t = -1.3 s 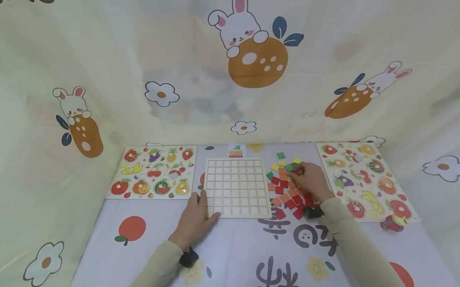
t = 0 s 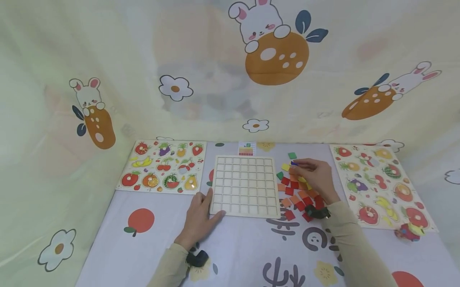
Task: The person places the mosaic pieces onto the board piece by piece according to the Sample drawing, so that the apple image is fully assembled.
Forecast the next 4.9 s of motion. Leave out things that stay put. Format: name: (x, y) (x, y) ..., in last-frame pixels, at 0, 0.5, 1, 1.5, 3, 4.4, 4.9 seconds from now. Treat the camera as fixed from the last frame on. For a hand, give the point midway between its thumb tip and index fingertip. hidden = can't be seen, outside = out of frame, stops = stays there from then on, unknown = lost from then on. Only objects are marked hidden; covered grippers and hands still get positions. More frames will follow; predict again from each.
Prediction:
blue mosaic piece: (294, 163) (269, 160) (239, 163) (235, 168) stops
green rounded mosaic piece: (280, 175) (280, 175) (280, 175) (280, 175) hidden (282, 167) (280, 166)
right hand: (298, 163) (274, 160) (246, 163) (243, 169) (269, 157) (288, 169) (285, 164)

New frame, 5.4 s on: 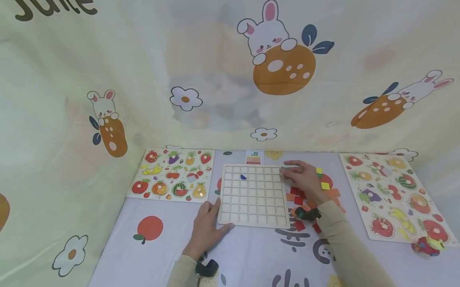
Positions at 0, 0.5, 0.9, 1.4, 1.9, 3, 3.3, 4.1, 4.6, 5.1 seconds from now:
green rounded mosaic piece: (282, 169) (278, 166) (270, 166) (260, 165) (253, 169) stops
green square mosaic piece: (309, 177) (309, 177) (309, 177) (309, 177) (309, 177) (309, 177) (309, 177) (309, 177) (309, 176) (308, 164)
right hand: (288, 165) (285, 160) (276, 164) (266, 165) (259, 169) (260, 168) (267, 163) (314, 178) (314, 178) (312, 162)

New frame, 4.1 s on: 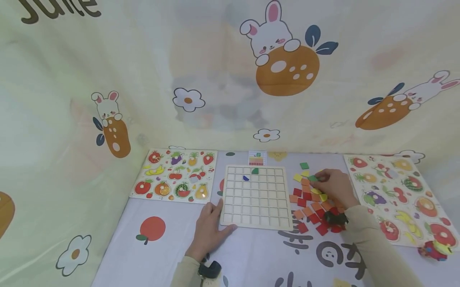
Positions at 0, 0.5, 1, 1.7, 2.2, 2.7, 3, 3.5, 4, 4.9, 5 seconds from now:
green square mosaic piece: (313, 179) (312, 178) (311, 166) (289, 156) (270, 164) (263, 171) stops
right hand: (318, 180) (318, 180) (315, 163) (295, 155) (276, 163) (269, 170) (270, 169) (271, 169) (286, 162) (328, 179) (327, 179)

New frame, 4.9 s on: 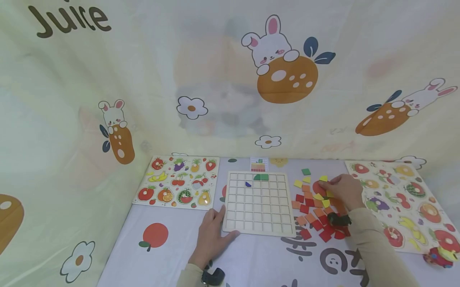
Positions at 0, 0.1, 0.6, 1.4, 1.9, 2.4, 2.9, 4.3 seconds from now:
green rounded mosaic piece: (322, 184) (322, 184) (322, 180) (318, 174) (306, 168) (280, 174) (266, 183) (265, 184)
right hand: (330, 184) (329, 185) (327, 182) (321, 173) (311, 168) (285, 175) (272, 183) (303, 167)

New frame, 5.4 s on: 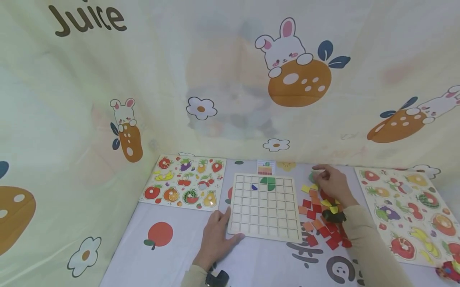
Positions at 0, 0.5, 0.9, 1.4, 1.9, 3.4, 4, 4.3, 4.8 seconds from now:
green square mosaic piece: (313, 175) (297, 175) (283, 176) (271, 181) (264, 186) stops
right hand: (318, 172) (303, 174) (291, 175) (279, 180) (270, 185) (303, 182) (321, 185) (319, 186) (320, 182)

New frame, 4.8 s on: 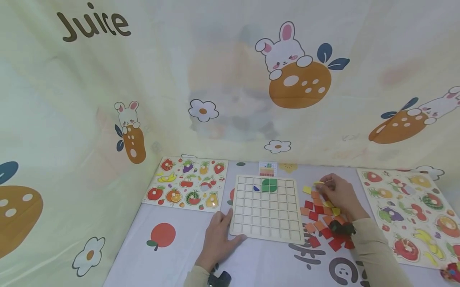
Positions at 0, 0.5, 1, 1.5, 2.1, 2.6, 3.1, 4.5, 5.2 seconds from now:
yellow mosaic piece: (318, 183) (316, 175) (304, 175) (278, 181) (248, 189) (241, 193) stops
right hand: (322, 183) (321, 173) (308, 173) (285, 179) (255, 189) (247, 192) (248, 192) (249, 191) (304, 182)

